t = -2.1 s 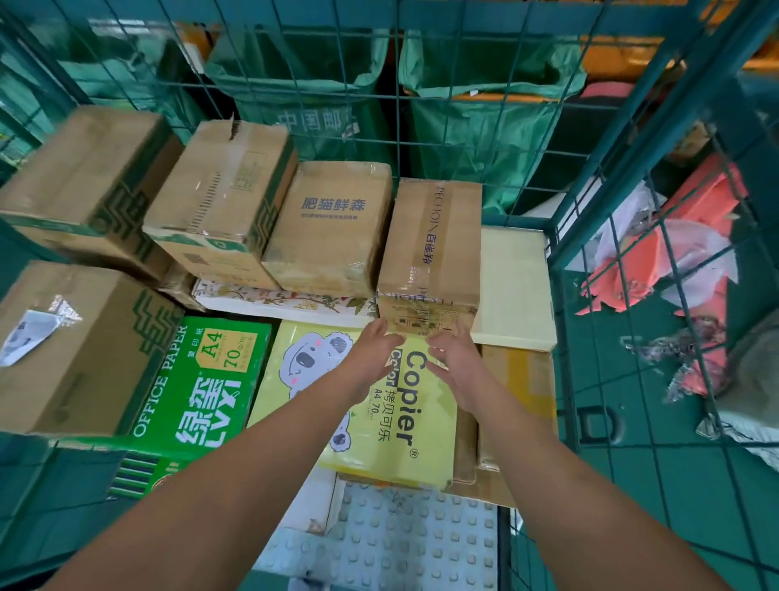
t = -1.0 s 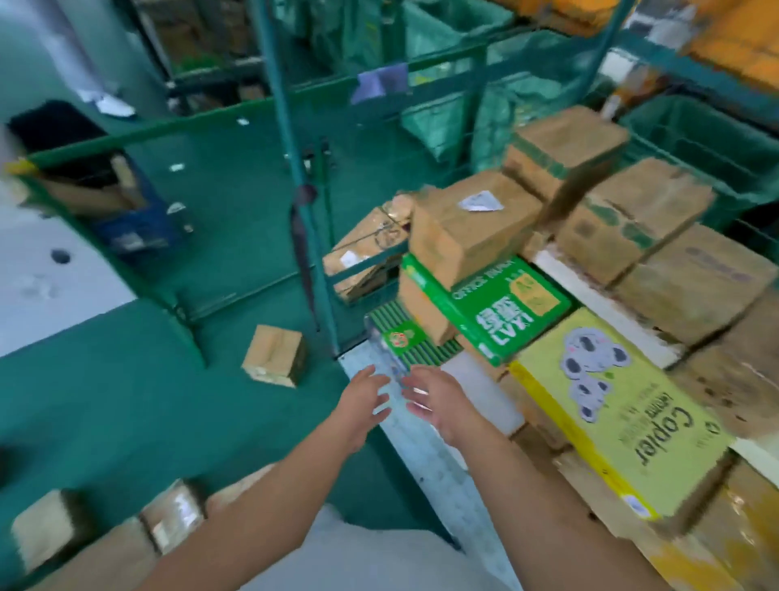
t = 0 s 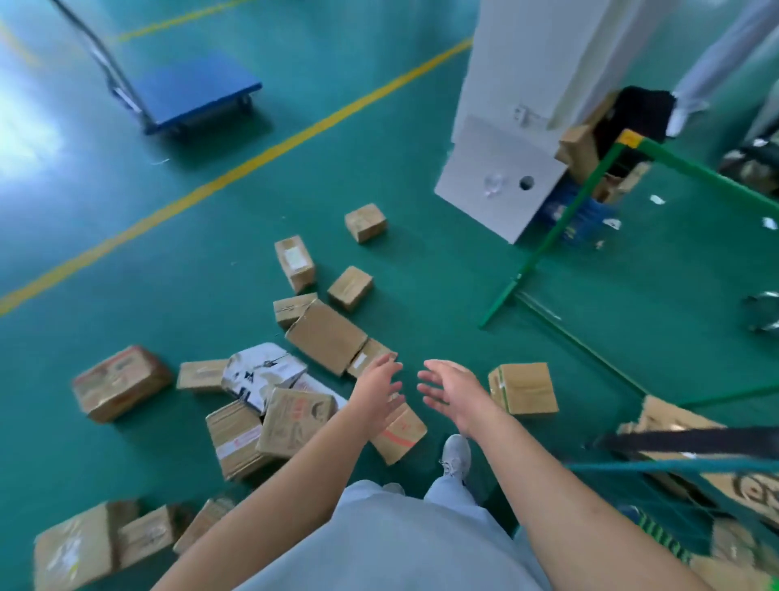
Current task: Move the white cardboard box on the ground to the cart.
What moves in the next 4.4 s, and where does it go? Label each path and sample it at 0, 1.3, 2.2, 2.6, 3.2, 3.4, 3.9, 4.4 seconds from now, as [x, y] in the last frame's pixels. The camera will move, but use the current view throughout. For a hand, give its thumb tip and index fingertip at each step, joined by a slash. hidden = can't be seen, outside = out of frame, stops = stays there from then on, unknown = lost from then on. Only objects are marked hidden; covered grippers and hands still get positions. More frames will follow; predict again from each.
brown cardboard box with green print: [523, 389] [523, 389] [527, 385] [520, 390] [508, 389] [511, 388] [543, 445] outside
left hand: [401, 367]/[395, 357] [512, 374]/[505, 367] [517, 388]/[517, 390] [514, 398]/[510, 399] [503, 374]/[488, 375] [505, 370]/[491, 368] [545, 410]/[522, 401] outside/[623, 554]
right hand: [429, 365]/[423, 366] [558, 373]/[552, 374] [548, 396]/[543, 398] [549, 402]/[559, 402] [544, 380]/[548, 390] [551, 383]/[557, 393] [610, 453]/[616, 468] outside

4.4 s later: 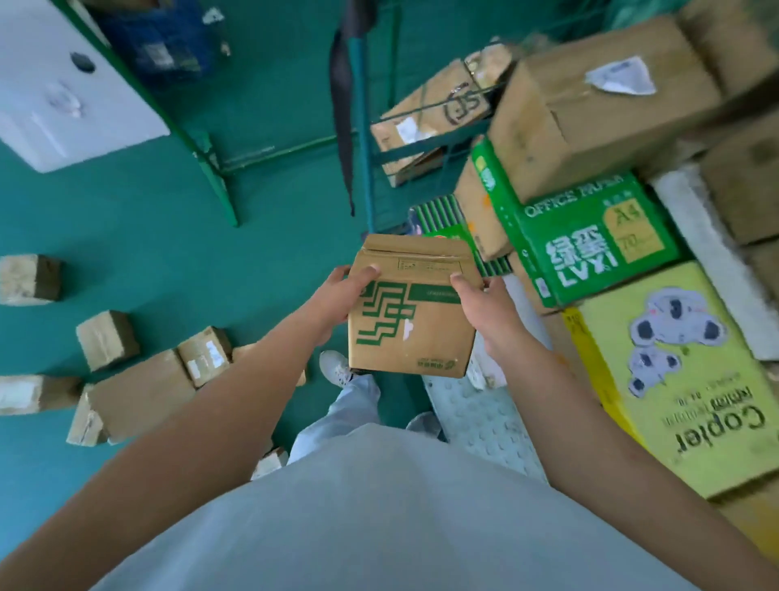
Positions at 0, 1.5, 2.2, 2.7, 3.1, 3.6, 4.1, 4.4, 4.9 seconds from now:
brown cardboard box with green print: [413, 306] outside outside outside outside outside outside outside outside
left hand: [375, 266]/[357, 272] outside/[714, 401] outside outside outside outside outside outside outside
right hand: [457, 271]/[474, 284] outside outside outside outside outside outside outside outside

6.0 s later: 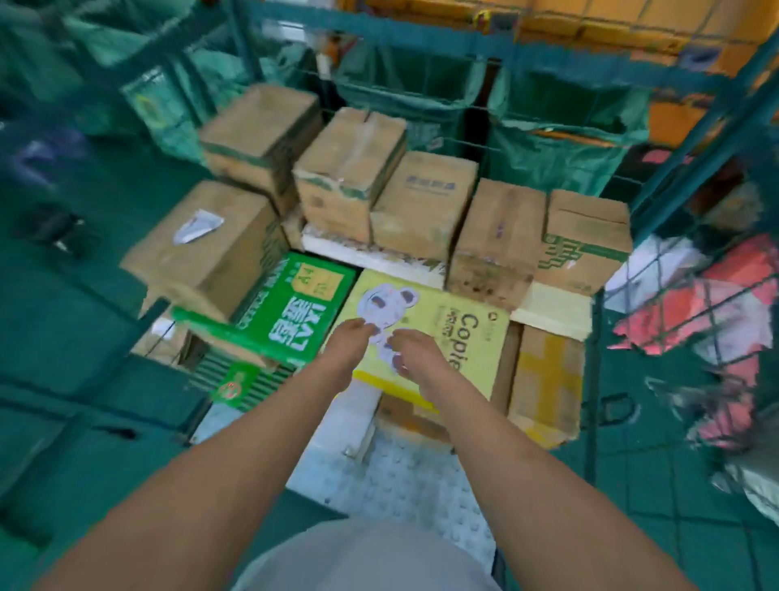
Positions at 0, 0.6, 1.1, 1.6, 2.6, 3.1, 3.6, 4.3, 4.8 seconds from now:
left hand: [373, 328]/[366, 324] outside outside outside outside outside outside outside outside
right hand: [391, 346]/[387, 346] [55, 571]/[54, 578] outside outside outside outside outside outside outside

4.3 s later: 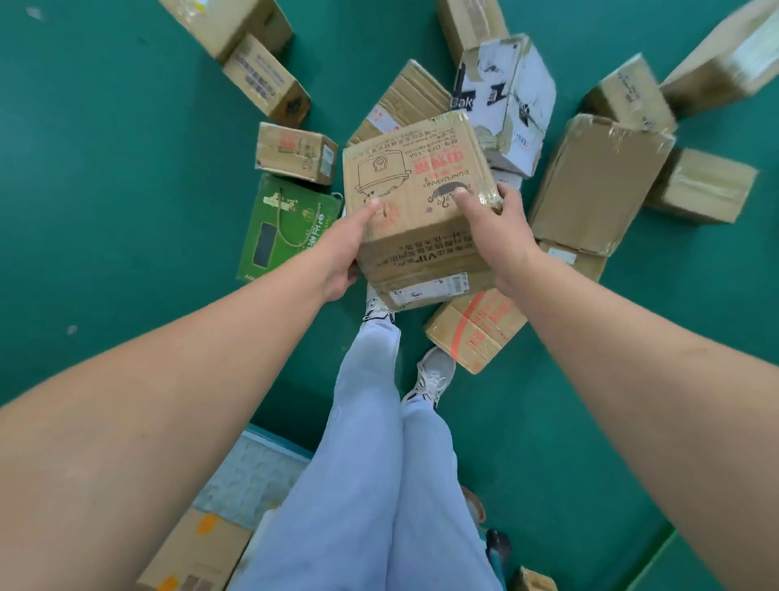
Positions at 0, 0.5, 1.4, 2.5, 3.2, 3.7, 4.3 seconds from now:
brown cardboard box with red print and cooker drawing: [421, 207] [275, 405] outside outside outside outside outside
left hand: [378, 203]/[391, 223] outside/[154, 451] outside outside outside outside outside

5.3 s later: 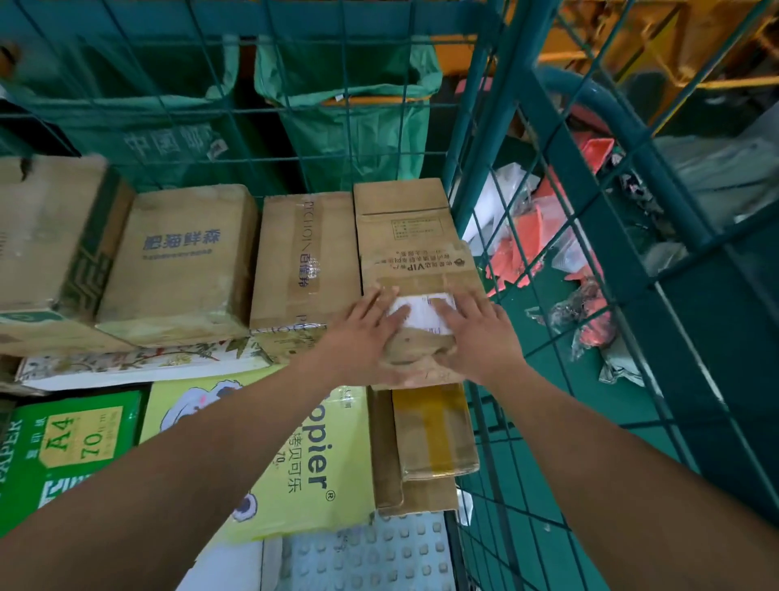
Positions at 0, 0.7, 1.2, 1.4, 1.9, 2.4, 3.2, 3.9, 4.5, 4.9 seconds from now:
left hand: [411, 370]/[405, 300] [376, 377]/[363, 323] [179, 551]/[179, 533] outside outside unknown
right hand: [434, 354]/[435, 293] [428, 372]/[433, 310] [262, 531]/[283, 485] outside outside unknown

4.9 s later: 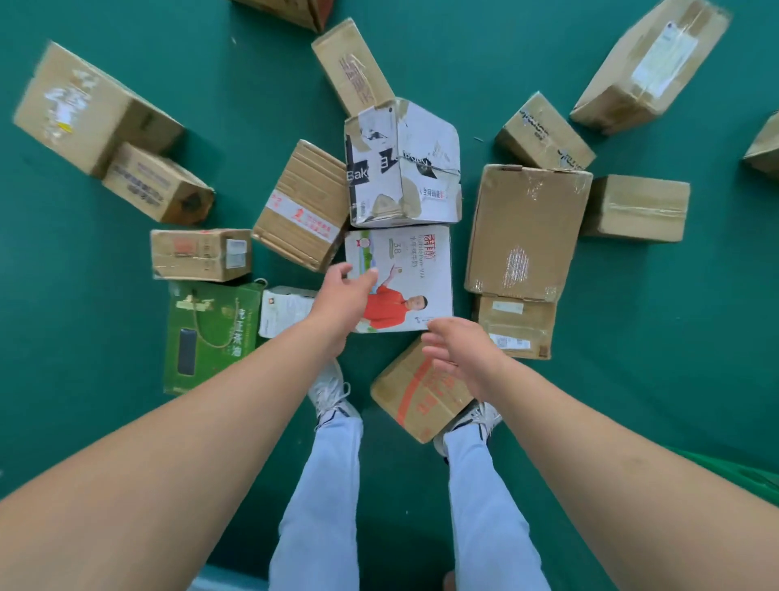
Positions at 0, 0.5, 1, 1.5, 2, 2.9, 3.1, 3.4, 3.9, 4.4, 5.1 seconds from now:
white cardboard toast box: [403, 163] [401, 162] [402, 163] [381, 163] [258, 265] hidden hidden hidden outside outside outside
left hand: [375, 266]/[353, 265] [408, 196]/[366, 183] [382, 205]/[352, 189] [336, 191]/[327, 201] [82, 328]/[143, 328] unknown
right hand: [430, 325]/[425, 328] [448, 247]/[447, 251] [435, 206]/[462, 202] [425, 198]/[442, 190] [254, 248]/[334, 203] unknown

